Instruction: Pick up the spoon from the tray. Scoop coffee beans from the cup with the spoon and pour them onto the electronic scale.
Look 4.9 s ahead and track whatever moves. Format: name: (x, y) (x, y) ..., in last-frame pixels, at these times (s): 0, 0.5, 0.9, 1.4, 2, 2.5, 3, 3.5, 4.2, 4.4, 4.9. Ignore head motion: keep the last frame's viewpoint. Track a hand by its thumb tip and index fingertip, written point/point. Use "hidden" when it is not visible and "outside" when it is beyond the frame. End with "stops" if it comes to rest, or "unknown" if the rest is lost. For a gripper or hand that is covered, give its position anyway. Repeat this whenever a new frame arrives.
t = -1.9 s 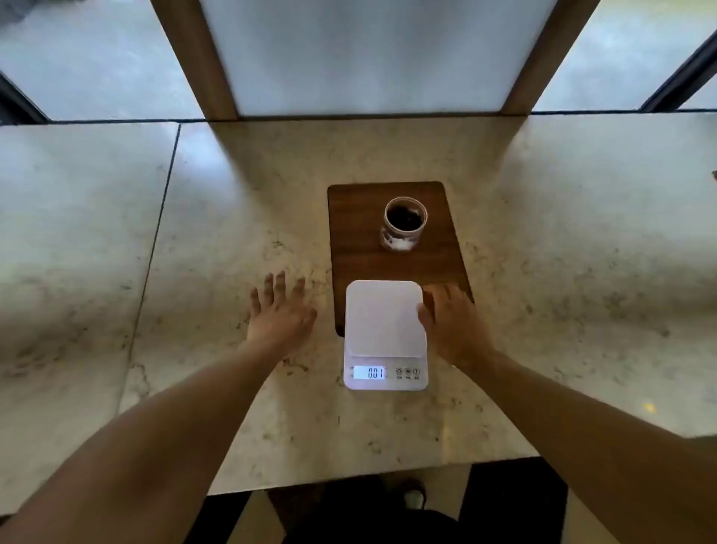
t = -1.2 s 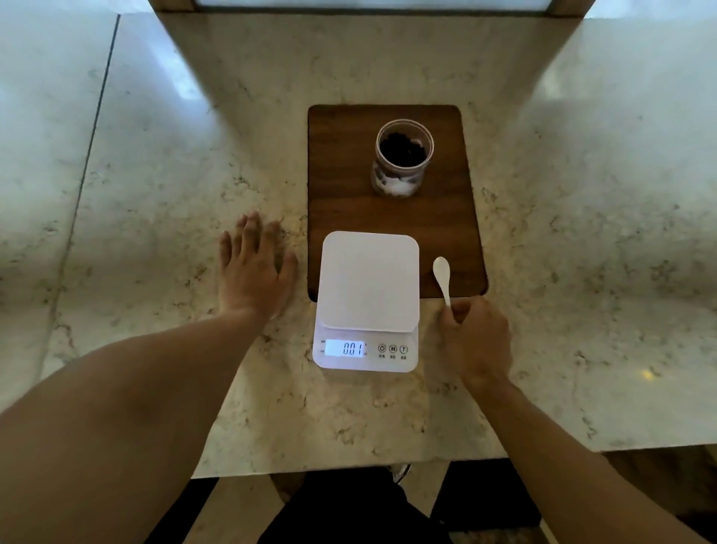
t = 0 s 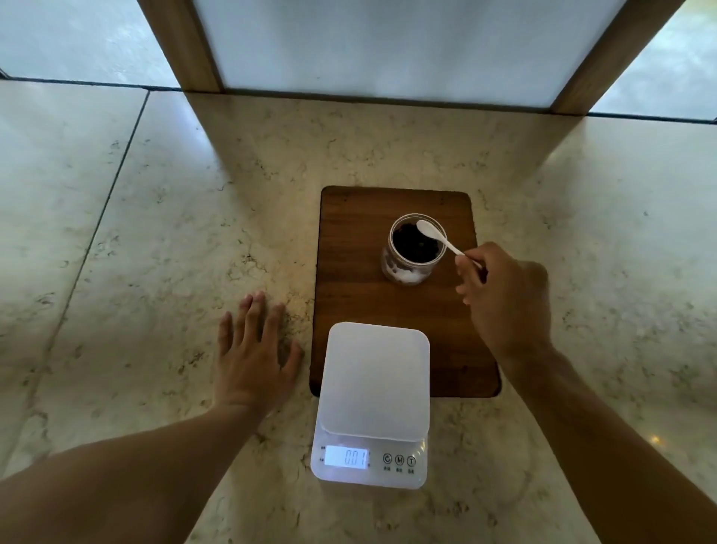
white plastic spoon: (447, 243) (440, 249) (435, 252) (437, 251) (437, 249) (436, 248) (438, 241) (436, 283) (406, 390) (407, 385) (415, 373)
right hand: (460, 256)/(464, 260) (453, 244)/(458, 261) (452, 244)/(446, 257) (457, 248)/(449, 264) (462, 249)/(455, 262) (465, 252)/(456, 265) (470, 244)/(460, 257) (473, 284)/(465, 299) (442, 393)/(433, 408) (442, 390)/(433, 405) (451, 380)/(442, 388)

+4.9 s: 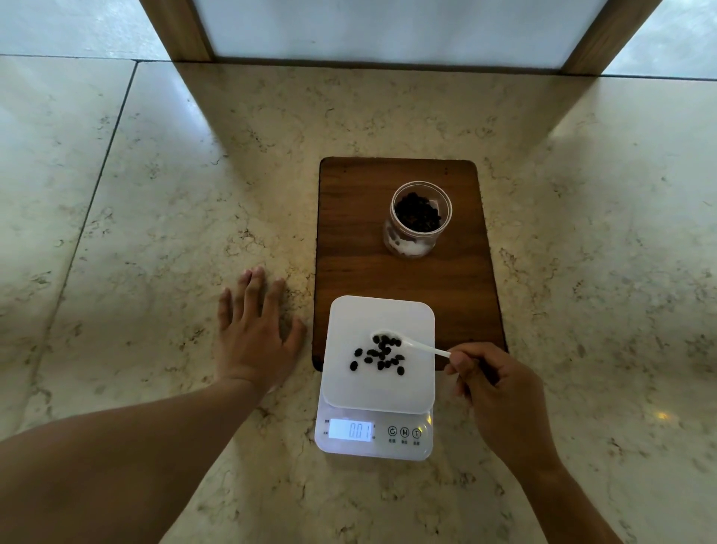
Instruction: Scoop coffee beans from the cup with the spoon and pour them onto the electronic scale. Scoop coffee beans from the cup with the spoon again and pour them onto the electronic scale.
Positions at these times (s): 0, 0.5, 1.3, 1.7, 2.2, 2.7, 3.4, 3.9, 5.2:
white plastic spoon: (419, 345) (422, 320) (447, 206) (444, 219) (438, 220) (437, 221) (438, 216) (445, 208) (435, 219)
right hand: (456, 352)/(447, 359) (463, 330)/(453, 336) (464, 208)/(471, 216) (462, 208)/(461, 217) (463, 210)/(457, 228) (466, 219)/(457, 234) (474, 212)/(466, 228) (471, 196)/(467, 212) (466, 216)/(458, 231)

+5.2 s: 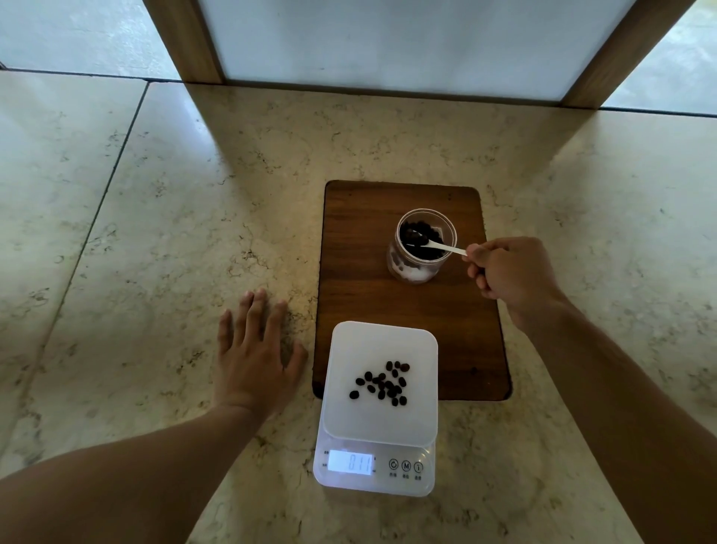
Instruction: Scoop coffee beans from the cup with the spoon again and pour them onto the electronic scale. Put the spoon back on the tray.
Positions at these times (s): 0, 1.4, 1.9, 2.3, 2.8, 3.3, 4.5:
white plastic spoon: (441, 247) (426, 331) (422, 369) (428, 367) (489, 383) (463, 401) (470, 391)
right hand: (472, 244)/(464, 259) (467, 337)/(458, 351) (459, 378)/(453, 393) (472, 383)/(460, 390) (519, 415)/(503, 421) (488, 436)/(486, 435) (472, 413)/(475, 418)

